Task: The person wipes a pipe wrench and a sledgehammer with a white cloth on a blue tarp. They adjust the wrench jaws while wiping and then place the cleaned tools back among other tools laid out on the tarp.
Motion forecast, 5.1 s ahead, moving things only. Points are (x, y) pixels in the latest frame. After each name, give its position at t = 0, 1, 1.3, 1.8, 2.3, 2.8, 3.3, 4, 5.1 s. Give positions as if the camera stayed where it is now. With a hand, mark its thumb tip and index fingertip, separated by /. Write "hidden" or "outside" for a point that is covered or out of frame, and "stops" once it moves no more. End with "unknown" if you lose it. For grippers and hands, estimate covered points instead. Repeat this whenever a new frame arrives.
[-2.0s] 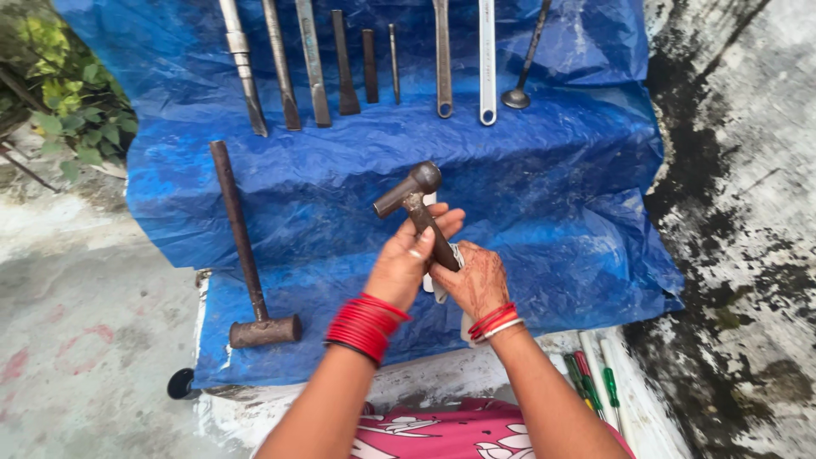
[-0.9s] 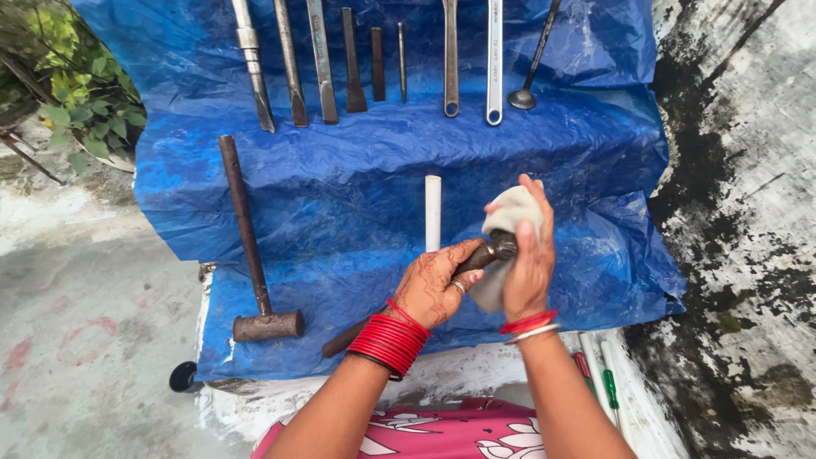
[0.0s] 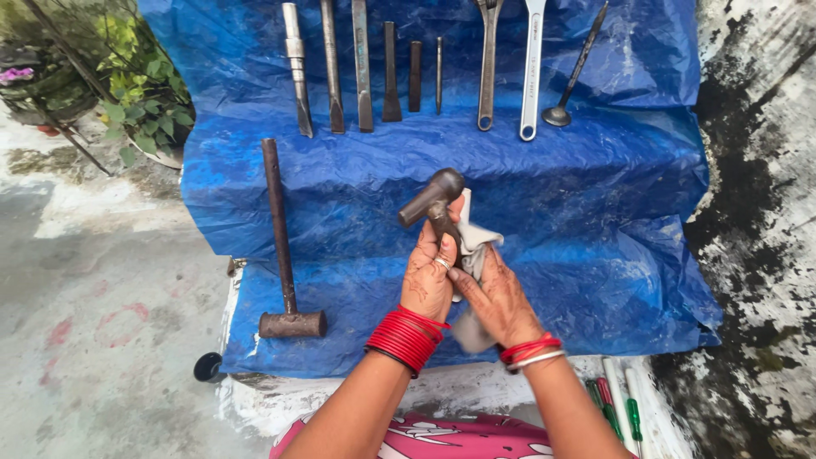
ball-peen hammer with dark handle: (456, 261) (535, 268) (500, 239) (515, 246) (517, 244) (512, 217) (561, 218) (514, 245) (505, 274)
white cloth: (474, 261) (469, 259) (526, 219) (459, 246) (645, 237) (493, 246) (519, 231) (627, 233) (459, 266)
left hand: (450, 234)/(458, 211) (439, 225)/(445, 249) (419, 211)/(422, 234) (434, 225)/(436, 240) (421, 222)/(423, 242) (425, 242)/(431, 255) (453, 262)/(472, 274) (396, 219)/(400, 240) (438, 228)/(436, 253)
right hand: (454, 269)/(465, 239) (458, 271)/(455, 239) (520, 250)/(522, 209) (459, 287)/(456, 239) (622, 236)/(673, 219) (494, 260)/(474, 240) (547, 234)/(524, 225) (662, 225)/(642, 205) (444, 258)/(452, 235)

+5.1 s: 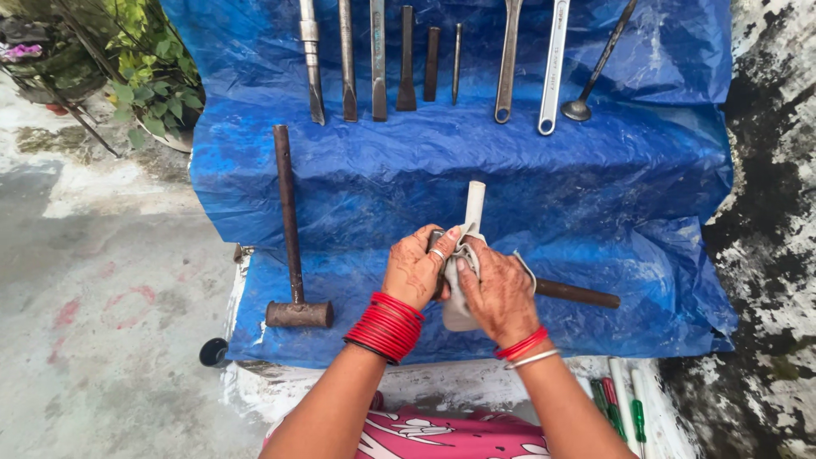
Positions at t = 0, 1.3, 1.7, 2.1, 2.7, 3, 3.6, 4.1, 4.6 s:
ball-peen hammer with dark handle: (523, 282) (568, 261) (576, 245) (546, 232) (398, 252) (372, 246) (384, 257) (419, 256) (572, 249)
white cloth: (474, 270) (577, 255) (508, 262) (505, 272) (489, 265) (498, 297) (501, 280) (448, 312) (508, 288)
left hand: (455, 231)/(451, 257) (442, 248)/(450, 268) (447, 249)/(462, 267) (441, 230)/(452, 232) (397, 220)/(393, 255) (346, 219)/(357, 254) (347, 218)/(359, 254) (436, 231)/(425, 266) (433, 236)/(421, 231)
right hand: (459, 262)/(468, 238) (631, 235)/(603, 217) (522, 249)/(500, 249) (508, 258)/(503, 250) (479, 276)/(490, 263) (537, 256)/(520, 246) (510, 250)/(507, 246) (437, 309)/(450, 266) (535, 247)/(526, 245)

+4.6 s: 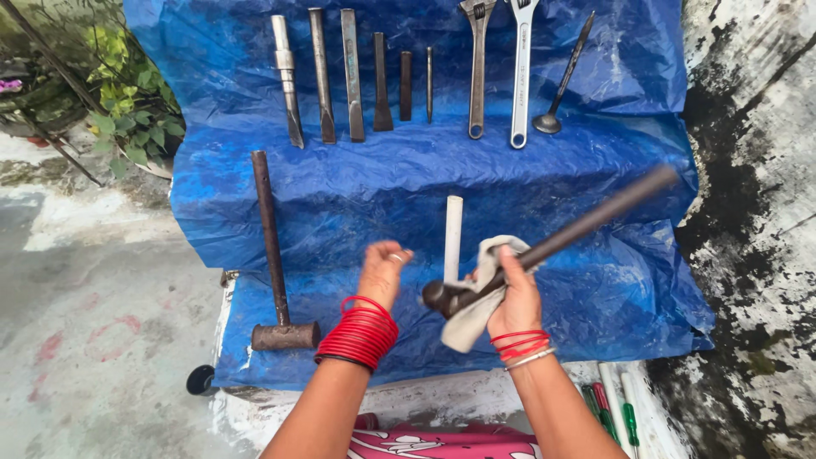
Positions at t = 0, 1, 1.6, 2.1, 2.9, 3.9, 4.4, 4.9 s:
ball-peen hammer with dark handle: (542, 250) (486, 241) (496, 264) (474, 260) (488, 263) (514, 232) (557, 243) (428, 246)
white cloth: (485, 291) (472, 295) (469, 269) (554, 238) (510, 248) (495, 250) (507, 273) (474, 286)
left hand: (409, 244)/(399, 240) (434, 253)/(423, 246) (433, 296)/(443, 269) (387, 287)/(398, 265) (392, 277)/(404, 267) (415, 274)/(412, 251) (454, 271)/(456, 254) (446, 241)/(449, 238)
right hand: (507, 250)/(500, 248) (487, 282)/(486, 261) (462, 284)/(471, 250) (531, 260)/(547, 223) (497, 263)/(504, 226) (531, 240)/(514, 219) (533, 235)/(510, 243) (443, 293)/(451, 271)

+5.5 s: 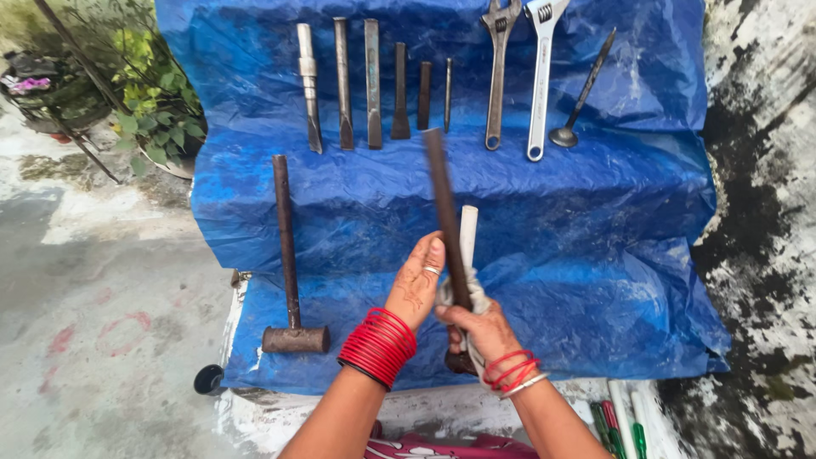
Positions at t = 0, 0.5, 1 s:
ball-peen hammer with dark handle: (451, 249) (577, 271) (559, 279)
white cloth: (469, 303) (505, 301) (492, 304)
left hand: (436, 245)/(447, 238) (470, 276)/(481, 285) (467, 260)/(460, 258)
right hand: (441, 310)/(446, 309) (537, 263)/(512, 275) (522, 268)/(505, 262)

